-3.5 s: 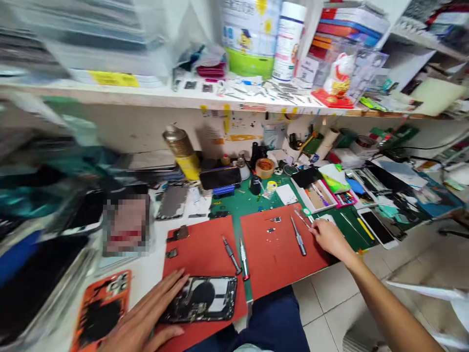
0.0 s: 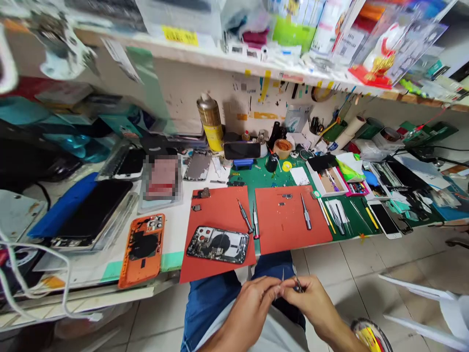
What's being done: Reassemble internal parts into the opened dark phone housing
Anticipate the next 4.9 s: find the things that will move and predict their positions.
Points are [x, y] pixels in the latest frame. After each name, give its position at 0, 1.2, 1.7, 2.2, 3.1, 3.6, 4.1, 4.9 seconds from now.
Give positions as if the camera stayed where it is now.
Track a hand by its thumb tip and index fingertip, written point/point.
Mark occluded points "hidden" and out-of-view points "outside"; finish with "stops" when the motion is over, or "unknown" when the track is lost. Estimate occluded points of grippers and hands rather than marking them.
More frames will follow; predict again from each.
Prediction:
thin metal pry tool: [298, 285] [291, 282] [290, 283] [290, 291] [292, 289] [314, 254] [317, 250] [339, 242]
small clear plastic bag: [283, 279] [283, 276] [283, 277] [282, 283] [287, 273] [289, 256] [297, 244] [314, 233]
left hand: [281, 284]/[288, 289] [276, 286]/[289, 274] [275, 285]/[285, 271] [276, 291]/[288, 280] [280, 275]/[287, 273] [291, 253]/[291, 251] [293, 247]/[299, 242] [285, 249]/[292, 236]
right hand: [275, 287]/[274, 294] [280, 286]/[275, 284] [279, 286]/[275, 285] [284, 291]/[276, 291] [283, 287]/[278, 294] [301, 248]/[293, 248] [304, 241]/[296, 242] [323, 237]/[319, 233]

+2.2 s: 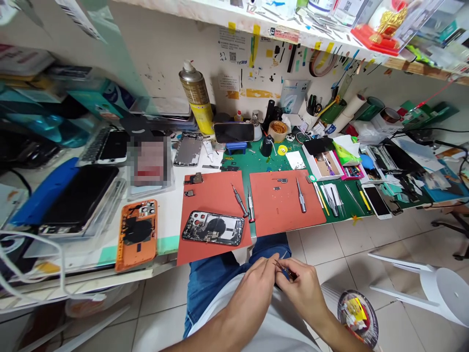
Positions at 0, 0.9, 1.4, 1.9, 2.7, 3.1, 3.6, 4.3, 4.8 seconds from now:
thin metal pry tool: [284, 270] [286, 268] [307, 236] [311, 232] [332, 224] [334, 160] [300, 169] [284, 195] [282, 194]
small clear plastic bag: [276, 263] [281, 254] [283, 239] [291, 228] [308, 217] [317, 161] hidden hidden hidden
tiny phone component: hidden hidden hidden hidden [272, 229] [265, 215] [259, 196] [267, 200] [268, 198]
left hand: [271, 270]/[282, 260] [274, 256]/[281, 254] [285, 236]/[285, 234] [287, 230]/[294, 225] [279, 232]/[286, 220] [275, 210]/[275, 208] [267, 187]/[266, 194] [275, 194]/[273, 209] [273, 192]/[272, 211]
right hand: [278, 270]/[271, 270] [277, 266]/[272, 273] [295, 231]/[288, 231] [298, 225]/[290, 225] [317, 220]/[313, 217] [318, 157]/[318, 165] [289, 166]/[291, 175] [271, 196]/[270, 204] [272, 193]/[274, 206]

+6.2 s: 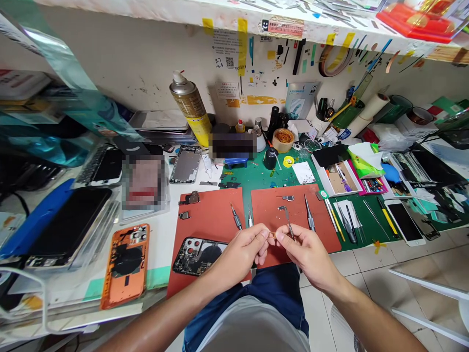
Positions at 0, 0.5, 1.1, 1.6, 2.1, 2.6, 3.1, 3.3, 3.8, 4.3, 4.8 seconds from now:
thin metal pry tool: [291, 230] [290, 230] [288, 241] [295, 235] [293, 233] [292, 232] [291, 199] [276, 190] [281, 204] [289, 203] [269, 179]
tiny phone component: [272, 235] [272, 234] [271, 238] [269, 235] [269, 234] [266, 234] [259, 234] [258, 232] [255, 227] hidden hidden
left hand: [271, 230]/[269, 248] [268, 231]/[271, 245] [272, 236]/[267, 249] [272, 228]/[268, 244] [271, 229]/[268, 244] [264, 228]/[264, 243] [268, 230]/[269, 232] [264, 226]/[265, 226] [258, 235]/[263, 219] [266, 240]/[269, 224] [241, 268]/[253, 256]
right hand: [277, 231]/[278, 243] [277, 231]/[279, 242] [279, 238]/[269, 241] [274, 234]/[272, 245] [276, 235]/[271, 246] [275, 233]/[273, 245] [289, 195]/[284, 197] [284, 185]/[280, 187] [271, 206]/[269, 211] [275, 205]/[277, 214] [266, 178]/[270, 174]

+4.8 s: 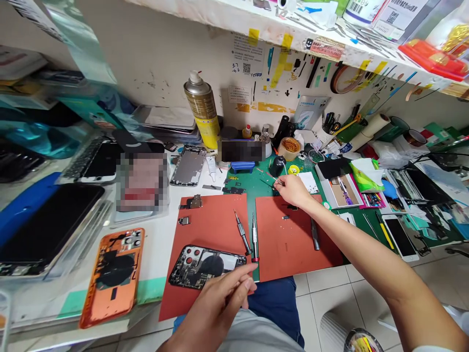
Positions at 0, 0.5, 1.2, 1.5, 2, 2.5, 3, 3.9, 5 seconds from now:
thin metal pry tool: [274, 187] [277, 180] [309, 292] [282, 279] [248, 289] [250, 301] [246, 272] [247, 265] [256, 275]
opened dark phone housing: [207, 269] [207, 269] [209, 277] [207, 281] [203, 279] [206, 278] stops
left hand: [248, 283]/[258, 269] [218, 309]/[231, 292] [201, 298]/[209, 249] [197, 298]/[205, 256] [197, 295]/[207, 264] [212, 303]/[219, 262] [215, 303]/[222, 264] [214, 297]/[216, 261] [214, 296]/[216, 258]
right hand: [271, 186]/[275, 182] [275, 185]/[280, 190] [307, 287]/[299, 295] [264, 280]/[264, 280] [236, 281]/[227, 279] [237, 283]/[222, 278] [233, 268]/[218, 264] [231, 263]/[220, 262] [243, 272]/[231, 267]

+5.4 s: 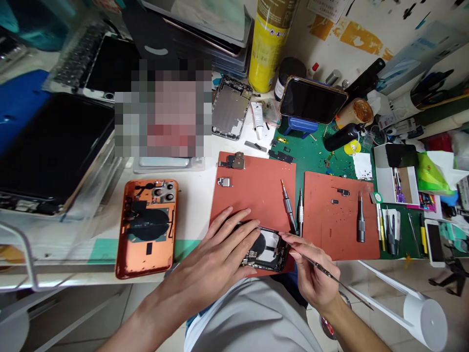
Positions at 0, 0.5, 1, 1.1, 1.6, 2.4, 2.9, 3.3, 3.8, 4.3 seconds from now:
thin metal pry tool: [322, 269] [320, 269] [319, 247] [319, 244] [320, 245] [318, 249] [318, 246] [312, 258] [304, 257] [301, 250]
left hand: [258, 266]/[262, 230] [258, 265]/[262, 231] [260, 268]/[263, 229] [261, 268]/[263, 229] [257, 266]/[262, 229] [258, 267]/[263, 230] [259, 268]/[263, 231] [255, 270]/[251, 235] [255, 273]/[248, 232] [255, 273]/[249, 229]
right hand: [295, 255]/[289, 249] [294, 254]/[285, 248] [295, 241]/[287, 239] [294, 239]/[287, 237] [296, 240]/[290, 240] [291, 243]/[284, 242] [292, 243]/[285, 242] [283, 250]/[278, 246] [277, 247]/[268, 244] [277, 244]/[266, 241]

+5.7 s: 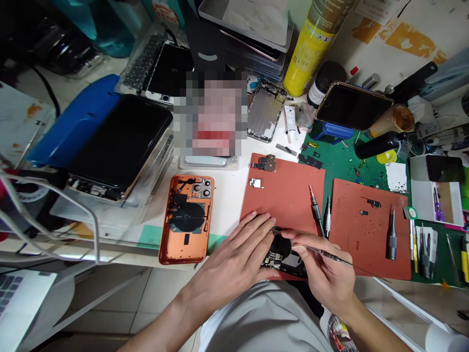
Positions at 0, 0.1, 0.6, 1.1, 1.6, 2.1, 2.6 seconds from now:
thin metal pry tool: [328, 255] [336, 258] [365, 290] [355, 284] [345, 226] [346, 226] [380, 260]
opened dark phone housing: [277, 253] [279, 253] [287, 250] [289, 250] [290, 251] [289, 252] [294, 253]
left hand: [282, 277]/[276, 231] [281, 277]/[275, 232] [283, 261]/[285, 238] [281, 240]/[289, 240] [283, 238]/[290, 235] [286, 239]/[294, 238] [288, 268]/[307, 262]
right hand: [296, 247]/[289, 242] [304, 250]/[299, 244] [327, 270]/[325, 265] [322, 262]/[322, 259] [322, 232]/[316, 235] [323, 235]/[315, 240] [367, 264]/[347, 264]

